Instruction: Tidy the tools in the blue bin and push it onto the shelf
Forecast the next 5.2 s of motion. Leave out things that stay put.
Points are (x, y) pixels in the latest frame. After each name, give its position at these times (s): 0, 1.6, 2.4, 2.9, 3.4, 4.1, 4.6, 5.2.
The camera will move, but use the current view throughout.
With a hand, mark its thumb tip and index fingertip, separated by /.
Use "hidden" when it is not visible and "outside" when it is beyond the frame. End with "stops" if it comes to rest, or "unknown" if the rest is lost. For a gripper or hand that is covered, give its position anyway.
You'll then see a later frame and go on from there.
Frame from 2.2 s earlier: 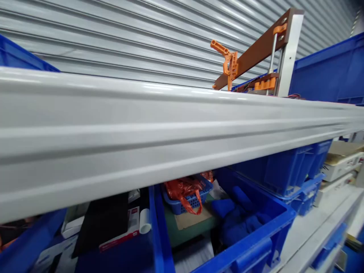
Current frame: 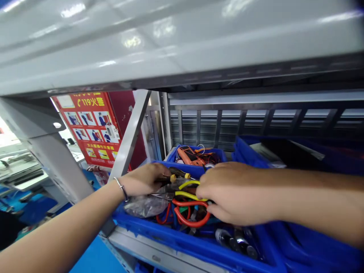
large red-handled scissors: hidden (194, 206) (185, 179) (186, 202) (170, 203) stops
yellow-handled scissors: hidden (203, 195) (201, 191) (199, 189) (187, 194) stops
crumpled clear plastic bag: (146, 203) (131, 188) hidden hidden hidden hidden hidden (136, 179)
teal-handled pliers: hidden (206, 217) (206, 217) (206, 217) (206, 217) (206, 206) (215, 199) (215, 199)
red tape roll: hidden hidden (225, 182) hidden hidden (229, 172) (229, 177) (229, 177)
left hand: (160, 185)/(172, 179) (134, 179)/(136, 181) (185, 189)/(193, 165) (216, 168)/(215, 166) unknown

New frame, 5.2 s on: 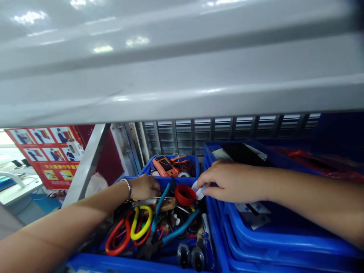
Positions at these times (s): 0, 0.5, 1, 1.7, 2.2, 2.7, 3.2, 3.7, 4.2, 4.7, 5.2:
blue plastic tool tray: (148, 231) (148, 231) (148, 231) (137, 235) (137, 233) (139, 225) (131, 236) (131, 236) (133, 237) (131, 235) (131, 232)
white tape spool: (199, 190) (203, 192) (199, 192) (197, 196) (196, 193) (197, 200) hidden hidden hidden hidden hidden
clear bag with yellow contents: hidden hidden hidden hidden hidden (102, 269) (102, 269) (102, 269) (102, 269) outside outside
left hand: (159, 193)/(156, 199) (145, 197)/(147, 203) (139, 198)/(138, 203) (161, 272)/(157, 271) outside/(153, 257) (166, 251)/(151, 238) (165, 258)/(154, 235) (192, 261)/(193, 233) outside/(195, 257) (146, 266)/(153, 250) outside/(172, 250)
right hand: (206, 191)/(196, 191) (206, 190)/(199, 190) (206, 191)/(197, 192) (207, 192)/(196, 192) (208, 193)/(198, 191) (205, 214)/(198, 205) (204, 269)/(202, 243) (205, 266)/(200, 238) (207, 263)/(203, 239) (205, 262)/(199, 237) (203, 264)/(195, 234)

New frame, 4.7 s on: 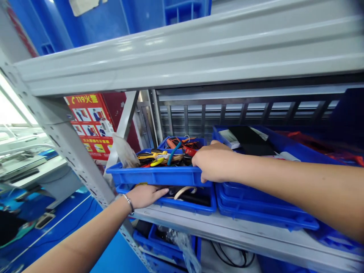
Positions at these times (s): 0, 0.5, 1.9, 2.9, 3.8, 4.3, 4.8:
blue plastic tool tray: (159, 170) (156, 172) (158, 172) (155, 171) (151, 181) (148, 182) (168, 204)
left hand: (167, 190)/(170, 188) (179, 203)/(183, 186) (127, 197)/(120, 196) (190, 177)/(195, 171) unknown
right hand: (205, 181)/(203, 172) (204, 182)/(200, 171) (203, 183)/(199, 170) (203, 183)/(198, 171) (204, 193)/(201, 191) (203, 197)/(197, 192) outside

